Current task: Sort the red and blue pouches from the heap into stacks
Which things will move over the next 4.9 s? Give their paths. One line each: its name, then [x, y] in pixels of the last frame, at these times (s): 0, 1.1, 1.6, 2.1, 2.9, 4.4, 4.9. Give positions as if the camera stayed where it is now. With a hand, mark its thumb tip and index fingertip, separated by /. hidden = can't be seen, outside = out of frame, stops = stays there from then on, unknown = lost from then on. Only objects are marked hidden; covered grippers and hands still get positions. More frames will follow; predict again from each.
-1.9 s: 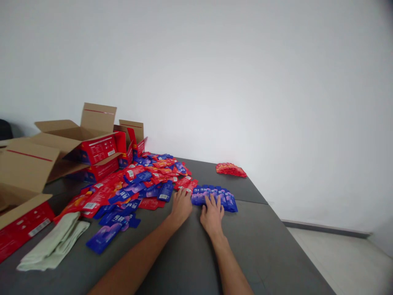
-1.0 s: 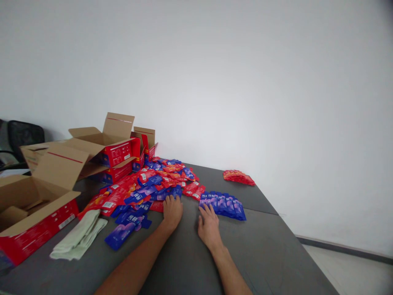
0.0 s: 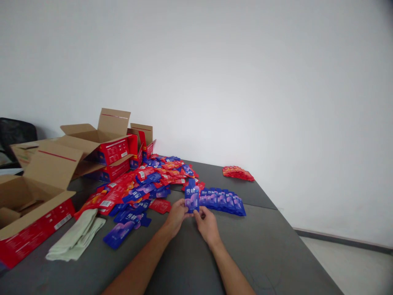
blue pouch: [192, 199] [186, 215] [206, 200] [227, 198] [230, 200] hidden hidden
blue pouch: [138, 193] [138, 193] [138, 193] [138, 193] [138, 193] [136, 195] [154, 195]
left hand: [190, 208]/[191, 204] [186, 197]/[184, 205] [204, 214]/[205, 199] [225, 205]/[226, 195] [227, 208]/[228, 199] [150, 198]/[150, 186] [158, 201]/[163, 193]
right hand: [196, 210]/[195, 211] [190, 217]/[191, 222] [210, 203]/[212, 201] [230, 204]/[232, 197] [233, 210]/[236, 201] [175, 207]/[176, 198] [178, 208]/[179, 199]

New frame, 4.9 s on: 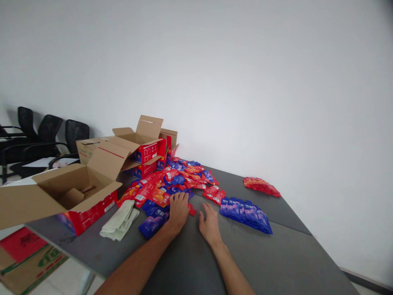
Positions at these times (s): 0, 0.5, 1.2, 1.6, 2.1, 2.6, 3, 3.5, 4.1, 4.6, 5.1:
blue pouch: [180, 196] [211, 213] [207, 213] [203, 216] [208, 213] [228, 205] [242, 205] [243, 208] [244, 209] hidden hidden
left hand: [185, 203]/[189, 196] [206, 214]/[213, 209] [202, 203]/[201, 207] [199, 199]/[198, 205] [203, 201]/[203, 207] [226, 217]/[227, 207] [241, 215]/[241, 205] [241, 215]/[242, 209] [242, 219]/[242, 209] [228, 217]/[228, 207] [193, 207]/[196, 200]

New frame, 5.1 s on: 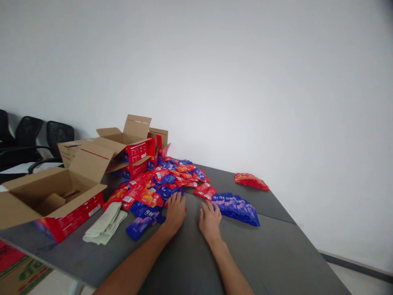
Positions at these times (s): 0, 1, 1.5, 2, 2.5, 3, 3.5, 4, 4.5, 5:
blue pouch: [176, 191] [176, 193] [189, 201] [199, 202] [197, 201] [190, 213] [210, 204] [235, 202] [237, 206] hidden
left hand: [183, 205]/[185, 198] [174, 197]/[178, 193] [187, 200]/[193, 200] [194, 206]/[197, 196] [200, 215]/[196, 199] [190, 197]/[187, 203] [208, 215]/[209, 200] [234, 209]/[235, 200] [236, 212]/[235, 203] [238, 216]/[232, 201]
right hand: [204, 211]/[202, 203] [205, 212]/[201, 207] [206, 207]/[203, 204] [204, 209]/[206, 203] [198, 213]/[198, 215] [195, 222]/[195, 224] [213, 208]/[216, 204] [242, 212]/[243, 204] [244, 214]/[243, 208] [241, 219]/[248, 204]

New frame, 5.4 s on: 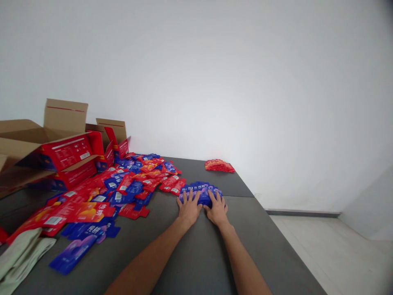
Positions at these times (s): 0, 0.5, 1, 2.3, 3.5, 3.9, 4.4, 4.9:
stack of blue pouches: [201, 193] [202, 191] [204, 184] [188, 166] [190, 162] stops
right hand: [207, 207]/[210, 190] [208, 204]/[211, 190] [211, 194]/[213, 182] [194, 170]/[195, 163] [196, 165]/[197, 158] [197, 166]/[197, 158] [197, 171]/[198, 162] [195, 184]/[197, 172]

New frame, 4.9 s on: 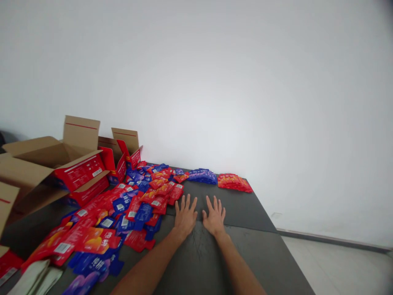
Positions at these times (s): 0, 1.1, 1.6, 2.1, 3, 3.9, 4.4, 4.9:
red pouch: hidden hidden [159, 209] [160, 210] [174, 240] [187, 245] [184, 249] [181, 251]
left hand: [196, 212]/[197, 198] [171, 235]/[170, 221] [169, 228]/[170, 216] [165, 220]/[168, 212] [179, 263]/[179, 249] [185, 258]/[185, 251] [185, 266]/[185, 259] [183, 265]/[183, 258]
right hand: [207, 212]/[209, 197] [194, 250]/[196, 229] [193, 251]/[195, 231] [193, 255]/[195, 235] [192, 261]/[191, 241] [186, 261]/[203, 233] [184, 264]/[185, 268] [186, 261]/[186, 266]

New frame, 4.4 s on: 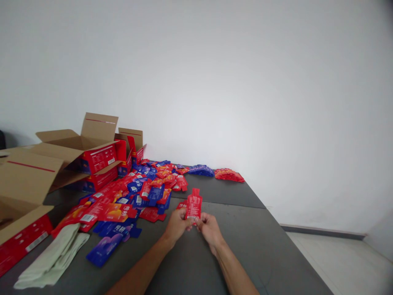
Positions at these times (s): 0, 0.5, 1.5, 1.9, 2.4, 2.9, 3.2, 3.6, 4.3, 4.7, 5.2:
red pouch: [194, 207] [192, 209] [188, 224] [195, 211] [189, 207] [188, 216] [198, 212] [212, 209] [216, 205] stops
red pouch: [181, 208] [181, 208] [181, 208] [181, 208] [181, 208] [181, 208] [181, 208] [181, 208] [184, 209] [184, 210] [193, 208]
left hand: [196, 218]/[195, 217] [194, 220]/[193, 218] [186, 205]/[184, 213] [197, 227]/[196, 212] [194, 218]/[194, 206] [191, 212]/[191, 207] [192, 219]/[192, 207] [185, 225]/[188, 214] [182, 222]/[186, 214] [184, 223]/[184, 209] [189, 219]/[187, 208]
right hand: [195, 217]/[195, 223] [196, 214]/[196, 221] [193, 218]/[194, 224] [199, 211]/[193, 215] [194, 217]/[194, 220] [194, 221]/[193, 221] [203, 214]/[204, 211] [218, 210]/[215, 209] [212, 217]/[211, 208] [205, 215]/[203, 212] [197, 213]/[194, 218]

